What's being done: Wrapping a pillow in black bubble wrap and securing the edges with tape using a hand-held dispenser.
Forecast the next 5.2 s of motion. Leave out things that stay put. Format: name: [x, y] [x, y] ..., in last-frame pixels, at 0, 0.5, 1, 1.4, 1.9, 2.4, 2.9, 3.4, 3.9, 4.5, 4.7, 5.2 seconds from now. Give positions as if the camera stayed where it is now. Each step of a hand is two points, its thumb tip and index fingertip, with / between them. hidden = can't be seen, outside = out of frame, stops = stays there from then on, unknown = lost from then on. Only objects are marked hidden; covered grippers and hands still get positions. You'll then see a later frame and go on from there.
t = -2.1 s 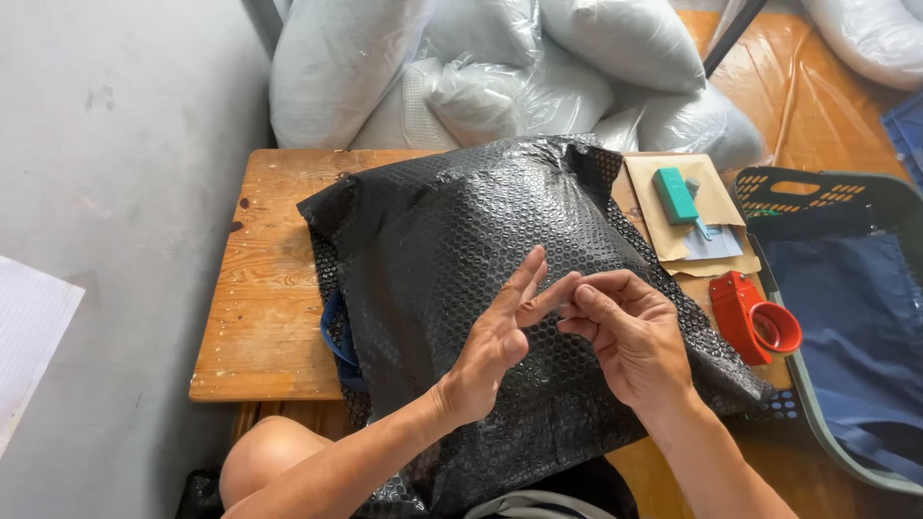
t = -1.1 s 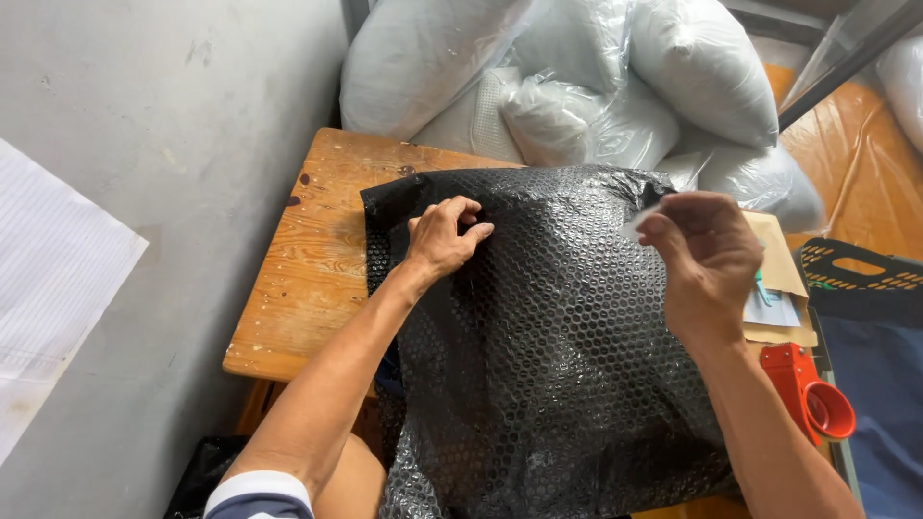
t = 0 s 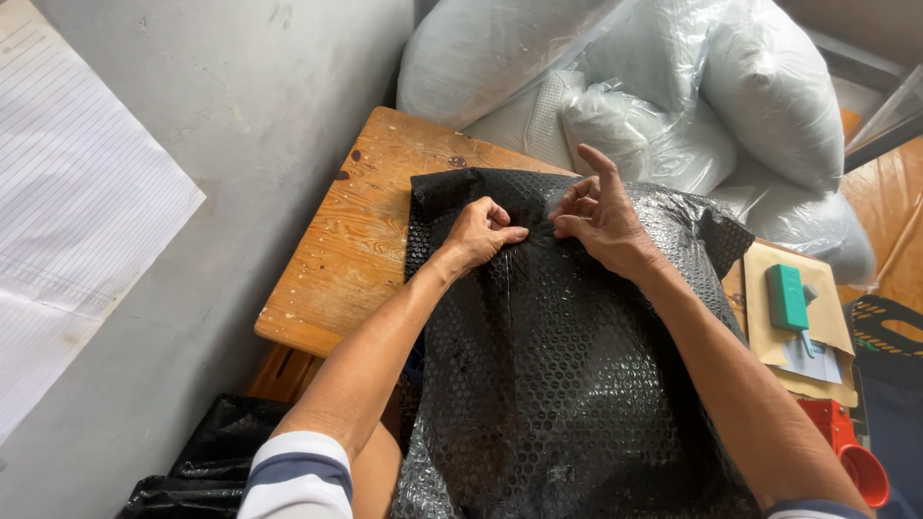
small piece of clear tape: [552, 221] [549, 222] [547, 223] [546, 216] [542, 211] [535, 215] [532, 217] stops
left hand: [526, 234]/[506, 222] [450, 221]/[425, 220] [537, 238]/[521, 220] [522, 228]/[525, 227] [527, 227]/[529, 227] [530, 230]/[535, 232] [523, 229]/[530, 230] [523, 230]/[531, 229] [532, 230]/[530, 227] [529, 232]/[526, 227] [529, 234]/[526, 230] [526, 235]/[519, 234]
right hand: [558, 220]/[587, 146] [557, 218]/[587, 150] [560, 216]/[589, 151] [561, 209]/[589, 149] [550, 213]/[563, 158] [541, 216]/[554, 163] [538, 218]/[552, 166] [530, 229]/[544, 168] [529, 232]/[538, 169] [531, 232]/[544, 167] [536, 233]/[553, 162] [530, 232]/[554, 159]

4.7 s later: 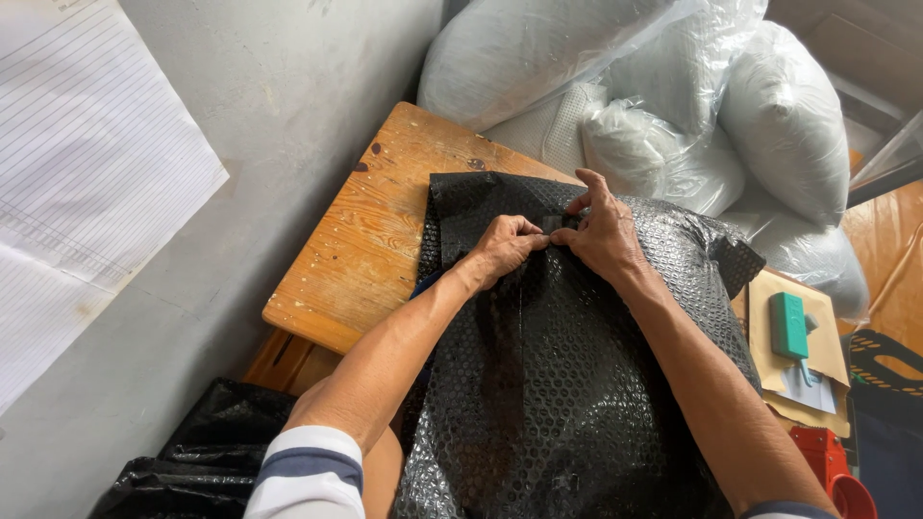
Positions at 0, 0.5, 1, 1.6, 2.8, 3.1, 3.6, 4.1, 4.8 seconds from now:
pillow in black bubble wrap: [573, 360] [572, 359] [571, 356] [569, 357] [584, 359] [587, 360] [587, 366] [612, 369] [588, 355]
left hand: [547, 242]/[544, 238] [546, 243]/[538, 242] [539, 242]/[529, 241] [535, 242]/[529, 240] [578, 279]/[548, 212] [575, 289]/[535, 233] [517, 204]/[495, 182] [604, 366]/[577, 321] [472, 346]/[387, 300]
right hand: [557, 242]/[581, 174] [551, 240]/[581, 171] [538, 214]/[582, 175] [553, 209]/[590, 185] [597, 247]/[635, 210] [597, 248]/[634, 211] [706, 433]/[769, 389] outside/[719, 459] [735, 413]/[775, 388]

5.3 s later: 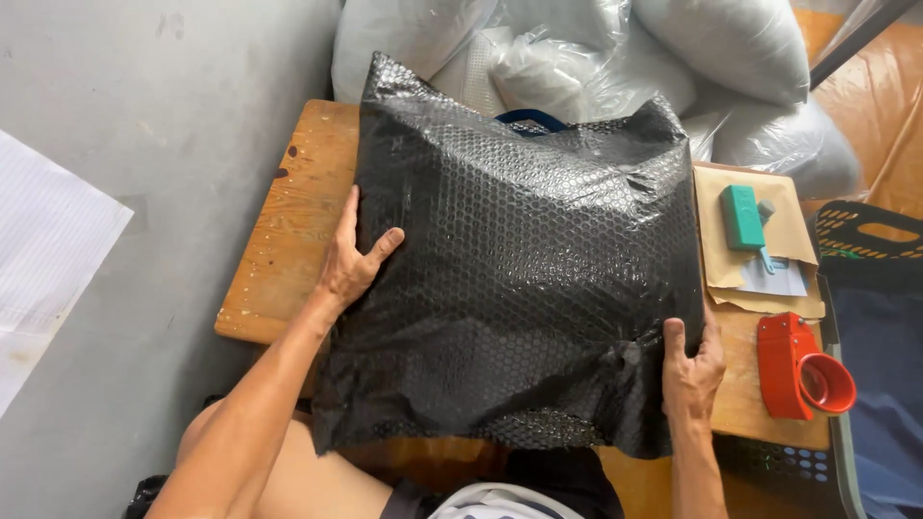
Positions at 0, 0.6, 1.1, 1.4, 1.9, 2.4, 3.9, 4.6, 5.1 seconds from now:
pillow in black bubble wrap: [516, 270] [501, 236] [500, 247] [502, 228] [506, 230] [505, 226] [499, 235] [509, 234] [514, 231]
left hand: [404, 230]/[356, 184] [429, 186]/[387, 147] [467, 293]/[443, 185] [514, 340]/[515, 327] [528, 343]/[537, 320] [522, 341]/[554, 315] [597, 346]/[603, 332] [452, 337]/[433, 309] [417, 325]/[402, 314]
right hand: [674, 315]/[696, 296] [643, 238]/[671, 240] [605, 301]/[660, 270] [532, 331]/[548, 317] [543, 334]/[564, 314] [552, 346]/[566, 324] [605, 352]/[608, 338] [532, 336]/[544, 327] [430, 306]/[429, 300]

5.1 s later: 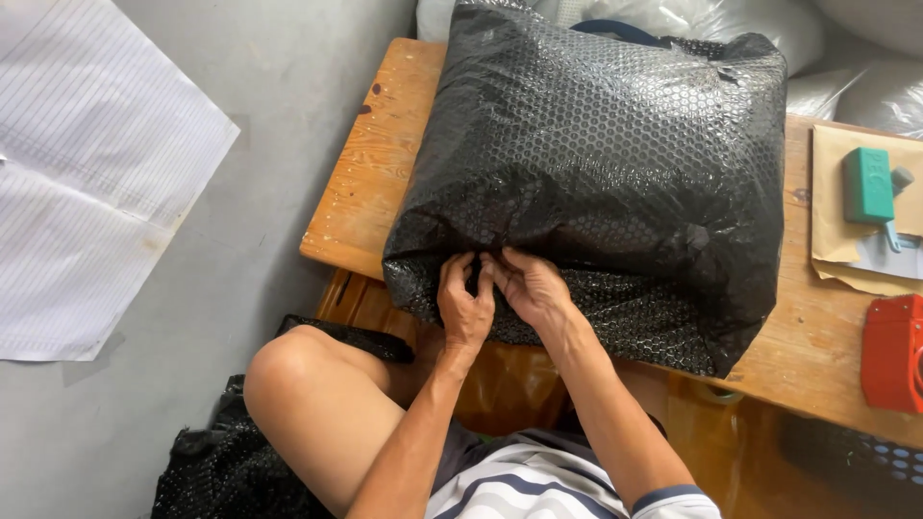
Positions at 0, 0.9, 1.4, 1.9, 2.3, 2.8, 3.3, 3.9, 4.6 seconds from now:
left hand: [488, 268]/[474, 256] [459, 257]/[450, 248] [456, 273]/[444, 240] [453, 277]/[456, 253] [452, 298]/[432, 293] [414, 309]/[406, 311] [417, 250]/[404, 246] [415, 248]/[399, 253] [423, 256]/[401, 257]
right hand: [501, 251]/[499, 247] [496, 247]/[498, 244] [465, 252]/[455, 245] [458, 250]/[443, 227] [458, 247]/[453, 227] [458, 249]/[453, 227] [464, 249]/[454, 229] [450, 266]/[429, 238] [448, 261]/[431, 229]

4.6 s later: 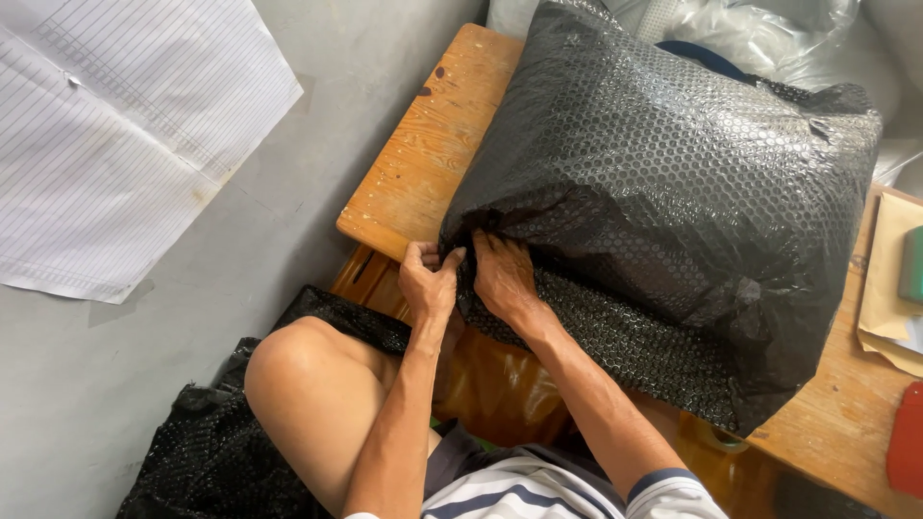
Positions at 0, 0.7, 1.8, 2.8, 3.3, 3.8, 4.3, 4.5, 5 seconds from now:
left hand: [462, 252]/[439, 249] [478, 321]/[451, 294] [726, 341]/[738, 327] [752, 371]/[770, 369] [785, 391]/[767, 373] [736, 375]/[755, 356] [759, 373]/[760, 353] [763, 377]/[761, 353] [764, 381]/[763, 354]
right hand: [487, 262]/[475, 227] [455, 244]/[474, 232] [726, 425]/[770, 442] [753, 431]/[752, 429] [716, 420]/[755, 428] [719, 426]/[719, 419] [718, 429]/[715, 420] [722, 429]/[726, 419] [766, 385]/[774, 387]

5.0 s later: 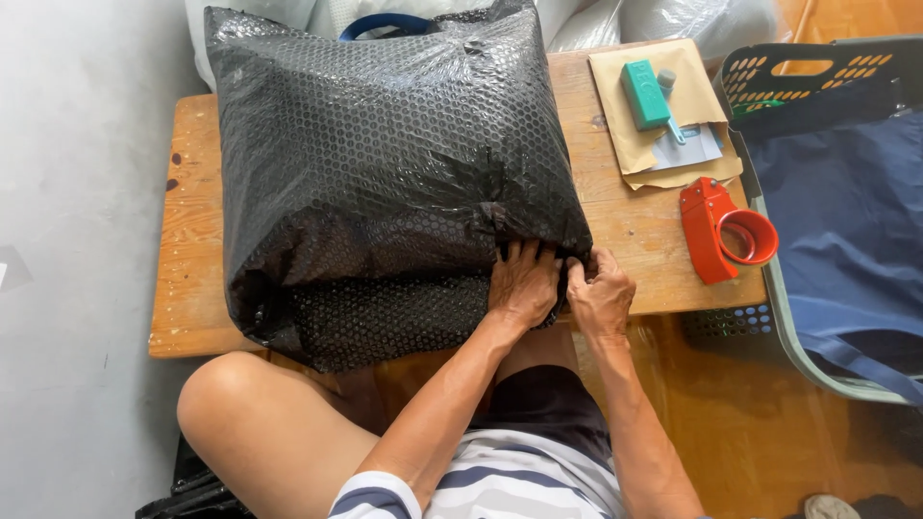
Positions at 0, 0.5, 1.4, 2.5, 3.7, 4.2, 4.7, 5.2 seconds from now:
pillow in black bubble wrap: [401, 176] [397, 173] [392, 179] [383, 167] stops
red tape dispenser: [723, 231] [723, 231] [723, 231] [723, 231] [723, 231] [709, 247] [602, 368] [529, 393]
left hand: [559, 262]/[555, 239] [555, 268]/[553, 243] [481, 276]/[484, 250] [408, 277]/[405, 268] [412, 265]/[385, 264] [434, 271]/[403, 257] [507, 318]/[539, 325] [476, 310]/[505, 308]
right hand: [571, 262]/[579, 260] [573, 259]/[584, 260] [549, 285]/[574, 282] [428, 276]/[426, 253] [535, 252]/[542, 240] [678, 258]/[715, 261] [606, 385]/[596, 357] [538, 414]/[526, 379]

